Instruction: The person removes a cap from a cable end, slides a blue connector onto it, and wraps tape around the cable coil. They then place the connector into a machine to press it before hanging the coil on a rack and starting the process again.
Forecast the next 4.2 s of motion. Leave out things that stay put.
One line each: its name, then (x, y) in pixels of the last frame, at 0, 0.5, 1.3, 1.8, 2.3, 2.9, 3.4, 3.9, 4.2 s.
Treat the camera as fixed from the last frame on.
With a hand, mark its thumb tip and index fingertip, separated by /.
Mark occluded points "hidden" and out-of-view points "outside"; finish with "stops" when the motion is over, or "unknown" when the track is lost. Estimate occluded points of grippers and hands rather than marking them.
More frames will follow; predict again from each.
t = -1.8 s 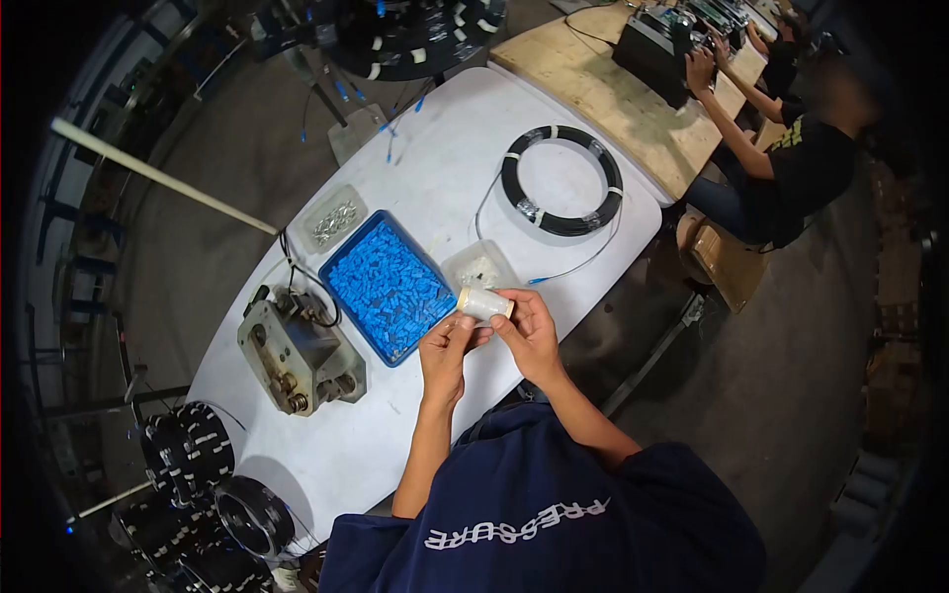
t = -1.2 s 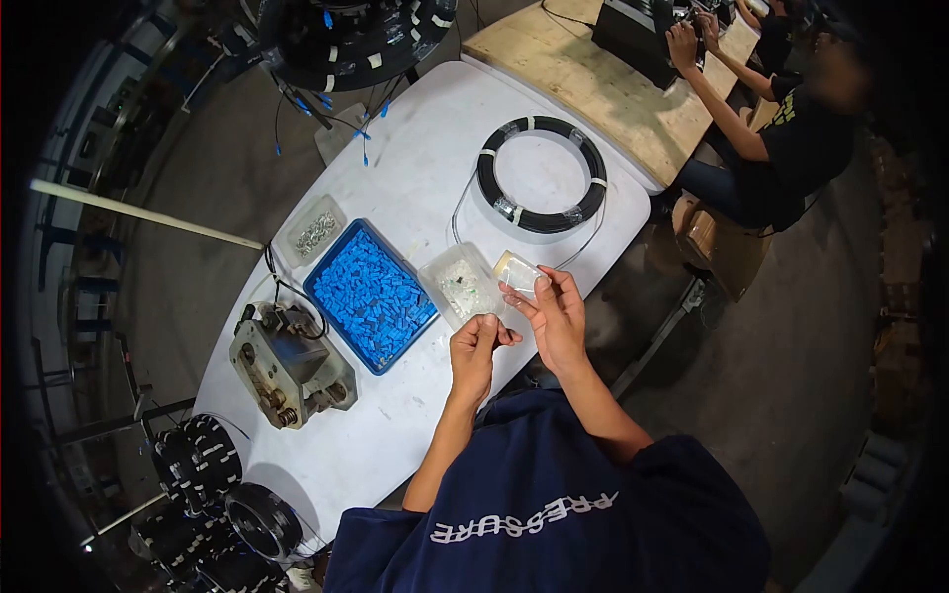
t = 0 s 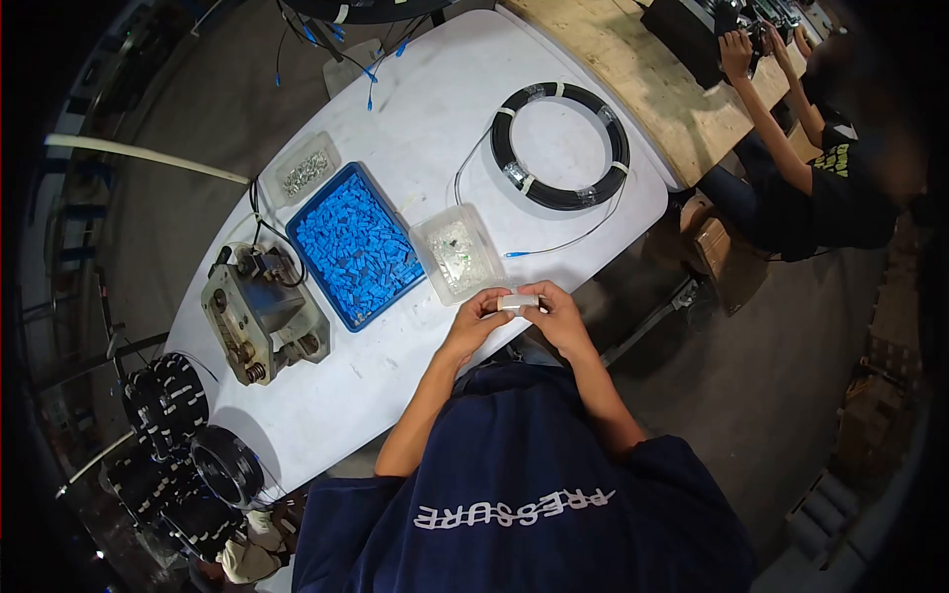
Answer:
roll of clear tape: (517, 302) (506, 274) stops
black cable coil with blue connectors: hidden hidden (146, 409) (146, 409) (146, 409) (150, 409) (151, 413) (211, 433) (272, 434)
left hand: (512, 316)/(510, 294) (509, 315)/(505, 303) (421, 369)/(419, 367) (362, 421)/(365, 416) (209, 474)/(211, 465) (156, 441)/(172, 458) (164, 447)/(171, 466) (235, 472)/(228, 483) (293, 475)/(283, 478)
right hand: (520, 313)/(520, 293) (506, 283)/(505, 259) (454, 371)/(442, 356) (349, 407)/(347, 396) (216, 422)/(213, 421) (142, 397)/(133, 372) (147, 404)/(136, 381) (210, 437)/(195, 407) (277, 434)/(265, 400)

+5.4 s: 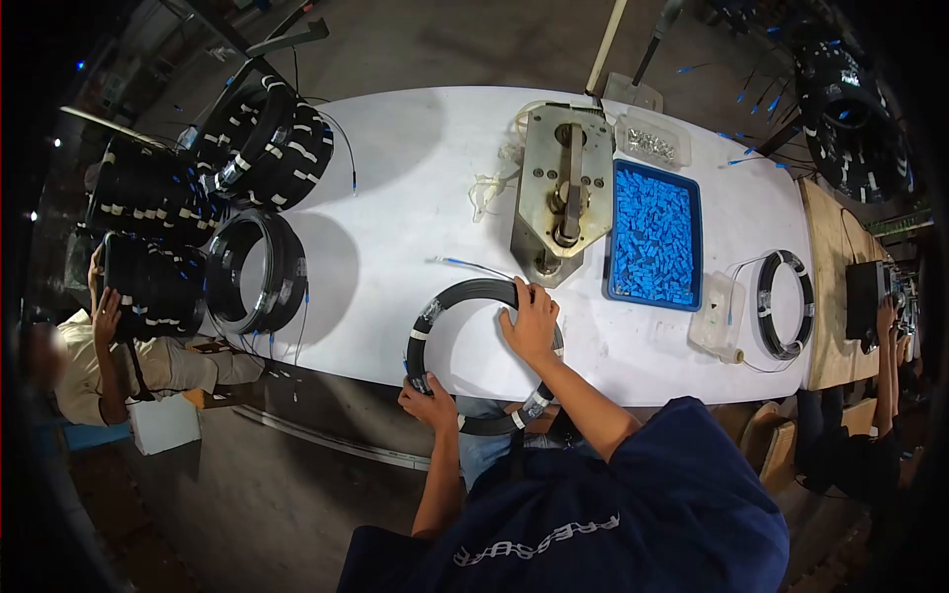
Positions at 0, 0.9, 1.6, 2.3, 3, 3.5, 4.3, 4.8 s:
black cable coil with blue connectors: (483, 356) (551, 384) (553, 370) (532, 370) (532, 369) (533, 370) (533, 383) (535, 374)
left hand: (431, 375)/(404, 379) (498, 338)/(494, 326) (506, 317)/(506, 307) (520, 301)/(526, 294) (502, 293)/(506, 286) (498, 287)/(506, 278) (534, 297)/(536, 289) (542, 294)/(543, 286)
right hand: (507, 311)/(519, 280) (594, 381)/(628, 361) (588, 368)/(617, 350) (581, 359)/(602, 335) (594, 310)/(589, 305) (611, 312)/(592, 313) (599, 361)/(607, 349) (587, 341)/(605, 326)

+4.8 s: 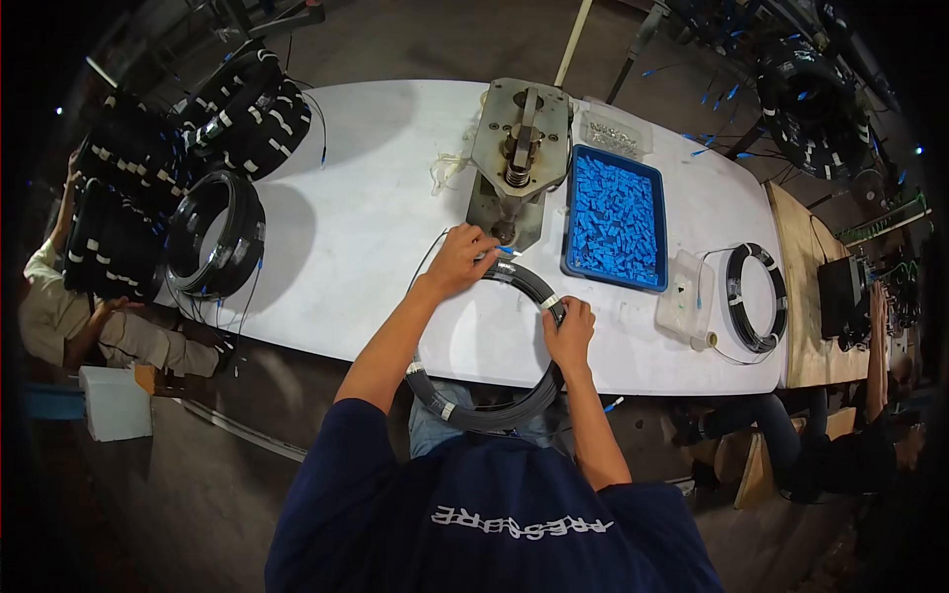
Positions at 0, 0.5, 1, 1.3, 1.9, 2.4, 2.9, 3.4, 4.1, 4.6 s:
left hand: (495, 253)/(496, 246) (485, 246)/(484, 241) (490, 236)/(480, 235) (491, 234)/(480, 229) stops
right hand: (545, 314)/(564, 299) (512, 246)/(512, 249) (513, 231)/(511, 242) stops

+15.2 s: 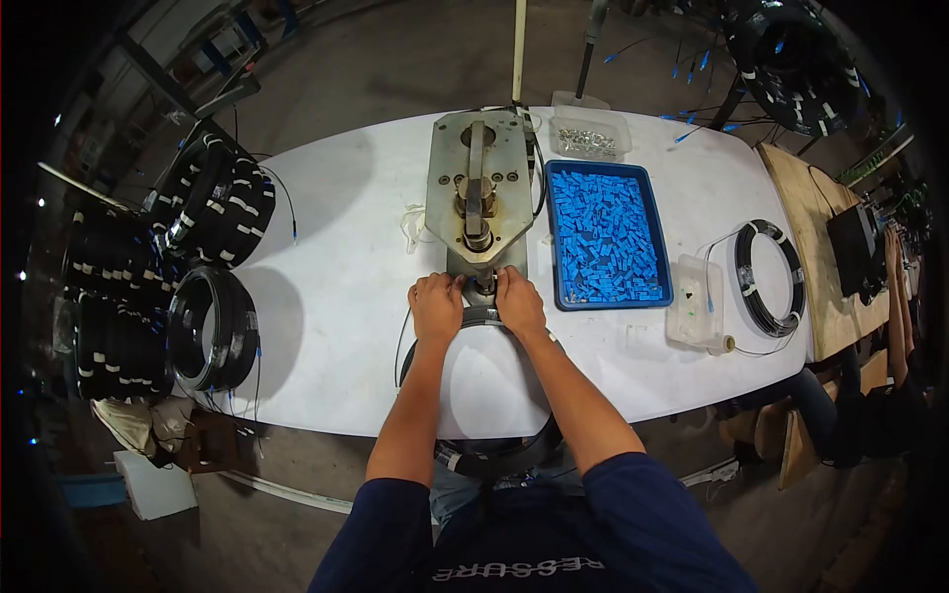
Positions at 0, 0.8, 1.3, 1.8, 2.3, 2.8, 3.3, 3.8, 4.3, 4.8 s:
black cable coil with blue connectors: (482, 390) (482, 391) (482, 391) (484, 391) (484, 392) (483, 392) (485, 390) (483, 391) (492, 408) (543, 436)
left hand: (459, 280)/(453, 287) (458, 279)/(452, 286) (458, 279)/(452, 287) (458, 280)/(451, 287) (459, 280)/(451, 286) (458, 280)/(451, 286) (460, 280)/(453, 288) (462, 282)/(455, 296) (478, 302)/(469, 317) (574, 345)/(565, 342)
right hand: (502, 271)/(504, 281) (503, 271)/(505, 281) (504, 271)/(504, 279) (501, 271)/(502, 278) (501, 271)/(502, 280) (501, 271)/(502, 280) (503, 273)/(503, 283) (504, 275)/(504, 282) (516, 302)/(519, 309) (609, 333)/(603, 343)

